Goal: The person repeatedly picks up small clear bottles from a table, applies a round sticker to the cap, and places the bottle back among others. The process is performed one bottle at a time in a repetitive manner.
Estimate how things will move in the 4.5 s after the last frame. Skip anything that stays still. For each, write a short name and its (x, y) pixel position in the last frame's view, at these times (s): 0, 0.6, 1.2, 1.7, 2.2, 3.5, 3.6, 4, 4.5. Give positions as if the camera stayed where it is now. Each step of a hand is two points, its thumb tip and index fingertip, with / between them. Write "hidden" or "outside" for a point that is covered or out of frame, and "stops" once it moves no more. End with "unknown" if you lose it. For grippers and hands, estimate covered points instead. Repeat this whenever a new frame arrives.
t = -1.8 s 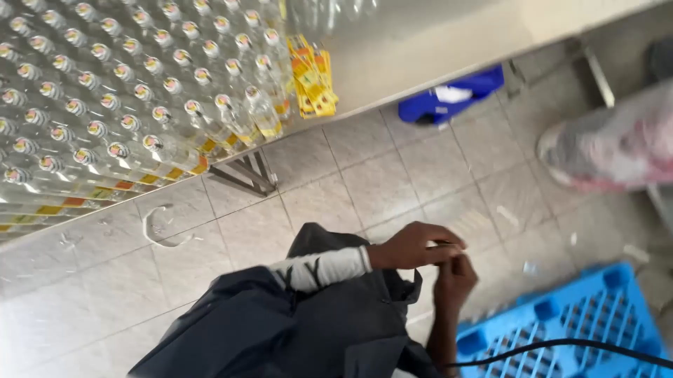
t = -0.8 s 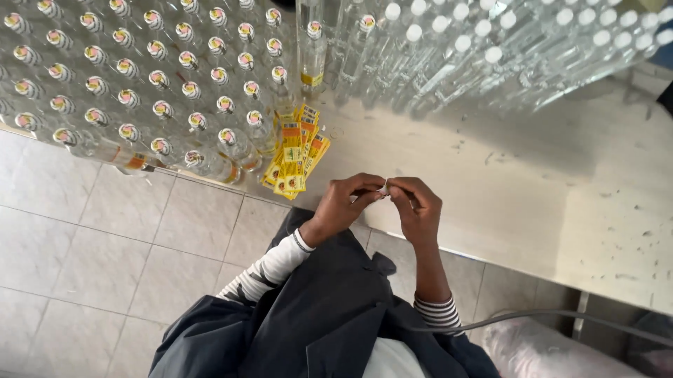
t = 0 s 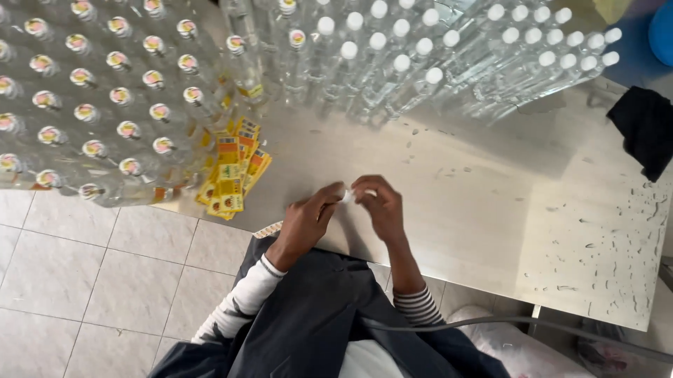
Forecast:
white strip of round stickers: (346, 195) (329, 221) (327, 215) (321, 191) (333, 146) (331, 168) (329, 168) (311, 167) (307, 163)
small clear bottle with white cap: (410, 98) (410, 98) (410, 98) (402, 96) (372, 132) (362, 130) stops
round cap sticker: hidden (436, 60) (433, 65) (416, 96) (399, 127) stops
left hand: (335, 202)/(341, 185) (326, 229)/(317, 205) (323, 222)/(315, 197) (323, 196)/(316, 173) (328, 151)/(325, 145) (322, 174)/(329, 157) (318, 176)/(322, 158) (302, 177)/(301, 157) (297, 174)/(297, 152)
right hand: (358, 190)/(356, 187) (446, 58)/(443, 56) (437, 68)/(434, 64) (417, 80)/(426, 62) (386, 132)/(405, 117) (344, 166)/(345, 165) (382, 130)/(382, 130) (425, 51)/(423, 52) (420, 56)/(418, 56)

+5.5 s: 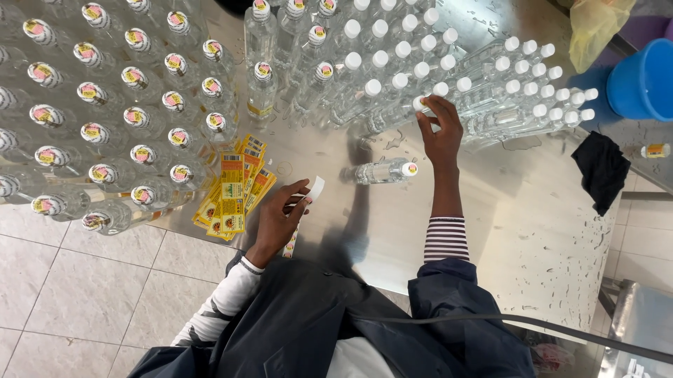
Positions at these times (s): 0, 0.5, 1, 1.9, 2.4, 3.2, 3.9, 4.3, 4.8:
white strip of round stickers: (313, 192) (317, 185) (360, 168) (338, 195) (342, 183) (323, 186) (319, 182) (323, 180) (330, 190)
left hand: (304, 202)/(306, 181) (309, 197)/(308, 177) (351, 181)/(350, 152) (332, 191)/(339, 185) (336, 180)/(339, 175) (324, 184)/(320, 185) (321, 183)/(318, 183) (326, 176)/(320, 177) (331, 189)/(325, 189)
right hand: (419, 110)/(425, 97) (429, 112)/(433, 108) (374, 153)/(394, 128) (343, 201)/(349, 188) (345, 186)/(344, 180) (383, 84)/(386, 85) (383, 85)/(394, 69) (392, 83)/(386, 83) (336, 189)/(334, 175)

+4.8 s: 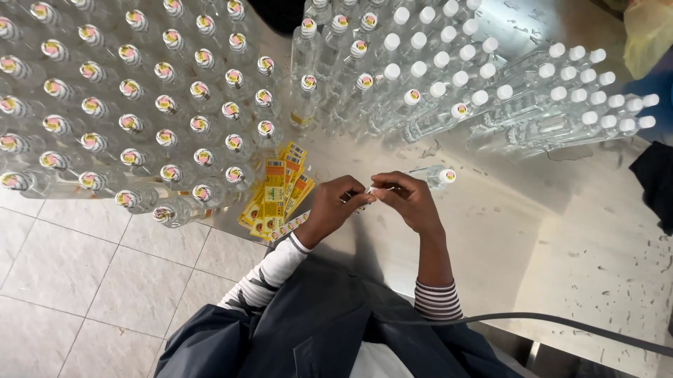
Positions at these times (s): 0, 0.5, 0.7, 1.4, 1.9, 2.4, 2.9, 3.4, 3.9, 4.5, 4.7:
white strip of round stickers: (369, 194) (369, 189) (369, 189) (355, 180) (356, 180) (355, 178) (363, 174) (374, 180) (376, 181) (368, 172) (370, 172)
round cap sticker: hidden hidden (376, 180) (399, 69) (398, 68) (395, 71) stops
round cap sticker: hidden hidden hidden hidden hidden hidden hidden (378, 173) (450, 91) (441, 89) (439, 89)
left hand: (370, 193)/(364, 193) (373, 189)/(374, 177) (372, 186)/(373, 181) (355, 177)/(352, 175) (356, 177)/(353, 175) (354, 175)/(352, 174) (362, 173)/(362, 173) (371, 184)/(372, 177) (376, 183)/(371, 186) (368, 172)/(363, 177) (369, 173)/(364, 176)
right hand: (375, 193)/(373, 180) (378, 190)/(376, 183) (381, 180)/(380, 175) (405, 63)/(402, 65) (405, 65)/(402, 62) (397, 62)/(398, 67) (365, 176)/(365, 159) (382, 176)/(382, 168) (458, 85)/(456, 86) (446, 83)/(444, 83) (438, 89)/(443, 86)

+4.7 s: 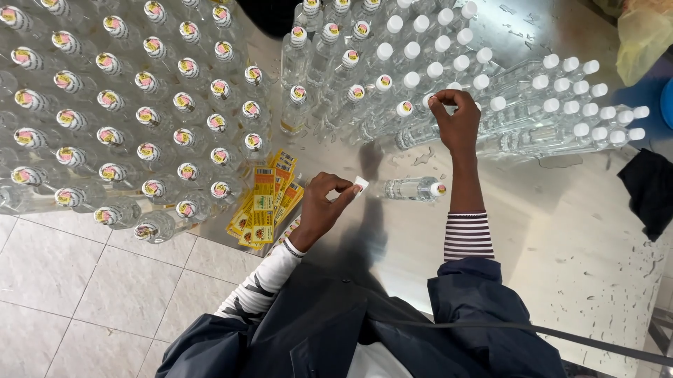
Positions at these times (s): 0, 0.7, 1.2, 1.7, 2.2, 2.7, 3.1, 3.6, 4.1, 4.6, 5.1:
white strip of round stickers: (359, 186) (367, 186) (367, 198) (369, 196) (362, 180) (357, 178) (355, 178) (362, 178) (373, 187) (417, 161) (373, 198)
round cap sticker: hidden hidden hidden hidden (425, 88) (417, 79) (417, 78) (412, 82) stops
round cap sticker: hidden hidden hidden hidden hidden hidden hidden hidden hidden (438, 142) (462, 90)
left hand: (358, 187)/(353, 190) (367, 186)/(361, 189) (369, 206)/(362, 182) (368, 198)/(368, 191) (361, 177)/(355, 174) (356, 177)/(352, 172) (355, 176)/(350, 173) (360, 178)/(355, 175) (380, 190)/(381, 172) (415, 163)/(410, 160) (377, 202)/(373, 204)
right hand: (430, 100)/(435, 97) (412, 147)/(407, 138) (371, 200)/(372, 187) (372, 198)/(375, 188) (424, 86)/(426, 84) (423, 72)/(417, 76) (420, 76)/(427, 58) (414, 106)/(415, 97) (384, 183)/(388, 172) (438, 141)/(442, 138) (478, 85)/(464, 88)

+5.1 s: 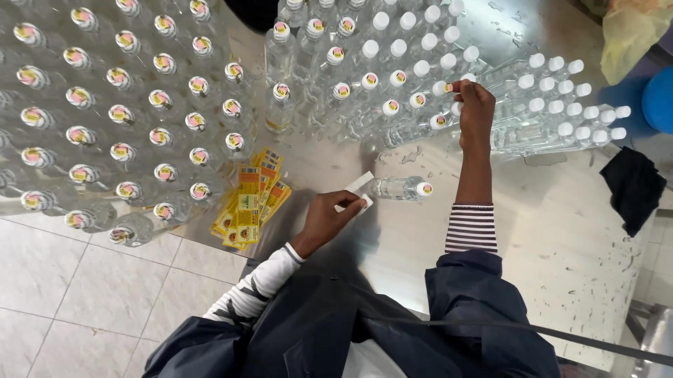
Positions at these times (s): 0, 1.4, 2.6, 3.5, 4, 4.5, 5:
left hand: (364, 200)/(360, 202) (359, 186)/(357, 189) (362, 208)/(361, 210) (356, 199)/(354, 201) (365, 199)/(359, 201) (360, 207)/(362, 200) (354, 196)/(354, 194)
right hand: (465, 82)/(451, 85) (394, 162)/(396, 144) (476, 107)/(468, 101) (467, 104)/(468, 99) (412, 184)/(410, 163) (369, 203)/(368, 194) (377, 174)/(376, 160)

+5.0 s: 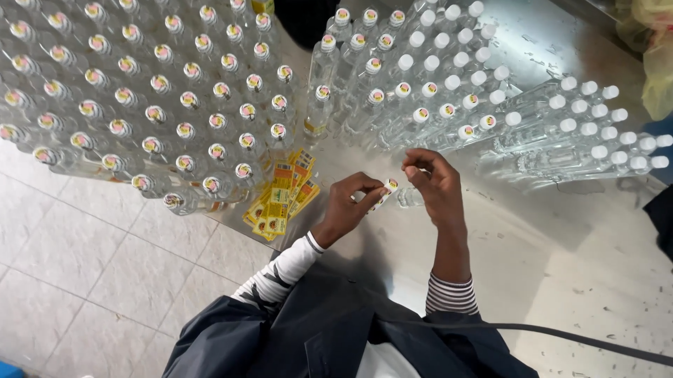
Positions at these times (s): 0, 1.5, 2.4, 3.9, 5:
white strip of round stickers: (386, 191) (360, 171) (365, 168) (382, 209) (374, 198)
round cap sticker: (406, 161) (414, 60) (408, 59) stops
left hand: (384, 189)/(384, 187) (360, 168)/(360, 169) (363, 165)/(364, 168) (377, 211)/(374, 208) (375, 198)/(368, 204)
right hand: (407, 169)/(408, 157) (428, 56)/(416, 61) (426, 72)/(424, 65) (381, 215)/(386, 203) (534, 118)/(527, 112)

